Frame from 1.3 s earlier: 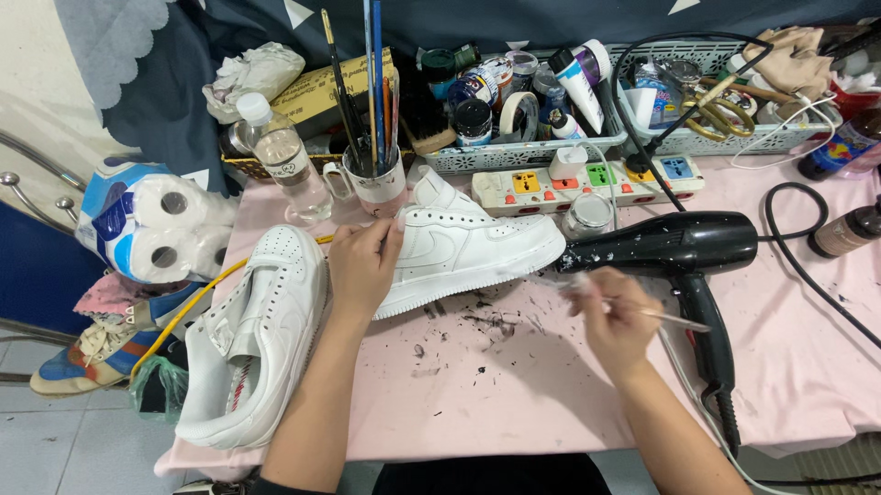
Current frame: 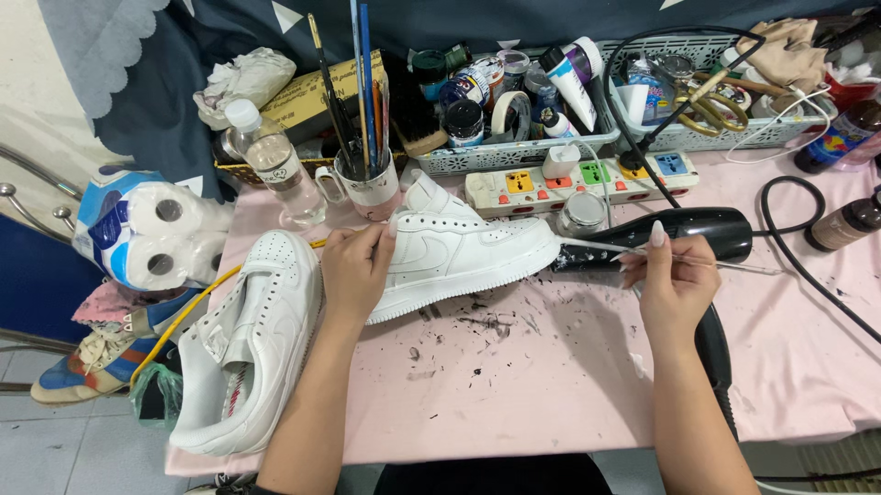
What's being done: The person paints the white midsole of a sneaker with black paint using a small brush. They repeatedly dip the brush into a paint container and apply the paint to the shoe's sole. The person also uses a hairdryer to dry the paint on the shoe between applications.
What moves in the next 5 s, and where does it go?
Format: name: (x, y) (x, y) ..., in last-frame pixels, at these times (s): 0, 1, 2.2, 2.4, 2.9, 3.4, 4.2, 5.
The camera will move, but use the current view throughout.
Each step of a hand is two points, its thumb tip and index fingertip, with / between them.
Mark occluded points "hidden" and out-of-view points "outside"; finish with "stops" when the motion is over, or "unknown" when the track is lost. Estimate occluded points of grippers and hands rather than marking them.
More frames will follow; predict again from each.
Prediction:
white sneaker: (454, 258) (439, 261) (437, 259) (435, 257) (427, 242) (430, 246) stops
thin paintbrush: (668, 256) (687, 265) (691, 272) (692, 278) (565, 250) (545, 269) (515, 300) (515, 300)
black hair dryer: (681, 243) (681, 243) (681, 243) (681, 243) (681, 243) (681, 243) (747, 225) (725, 185)
left hand: (395, 231)/(392, 232) (360, 231)/(361, 236) (358, 227)/(359, 233) (354, 225)/(358, 229) (340, 223)/(351, 226) (345, 224)/(351, 238) (359, 226)/(356, 247) (365, 227)/(366, 240)
right hand: (656, 233)/(652, 252) (694, 250)/(682, 262) (695, 254)/(684, 270) (704, 256)/(690, 275) (560, 278)/(560, 244) (560, 293)/(530, 255) (721, 304)/(743, 280) (747, 261)/(766, 244)

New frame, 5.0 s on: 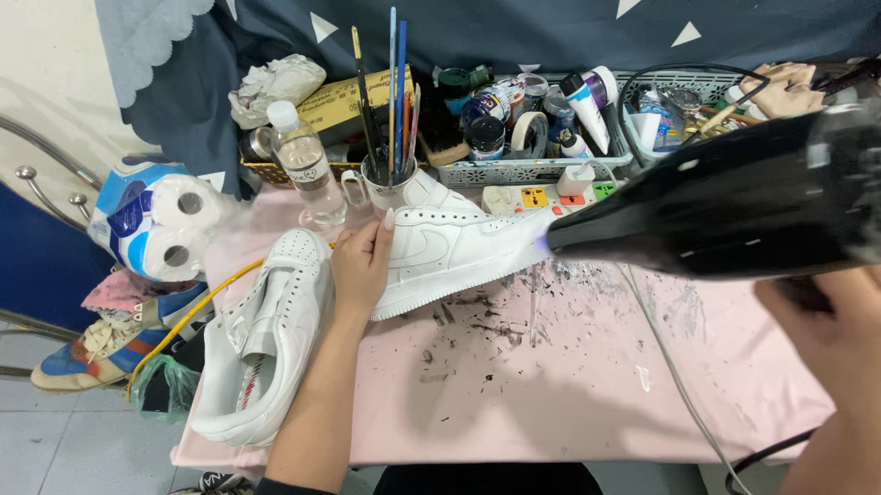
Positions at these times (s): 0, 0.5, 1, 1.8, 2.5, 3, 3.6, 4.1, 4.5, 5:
black hair dryer: (743, 203) (760, 212) (633, 247) (699, 236) (681, 248) (741, 241) (749, 245) (762, 251) (755, 271) (769, 253)
right hand: (759, 278)/(778, 262) (769, 284)/(790, 267) (670, 293)/(698, 279) (707, 284)/(739, 274) (708, 292)/(738, 283) (734, 294)/(769, 281) (745, 299)/(776, 292) (764, 310)/(787, 310) (753, 317)/(777, 316) (763, 319)/(793, 312)

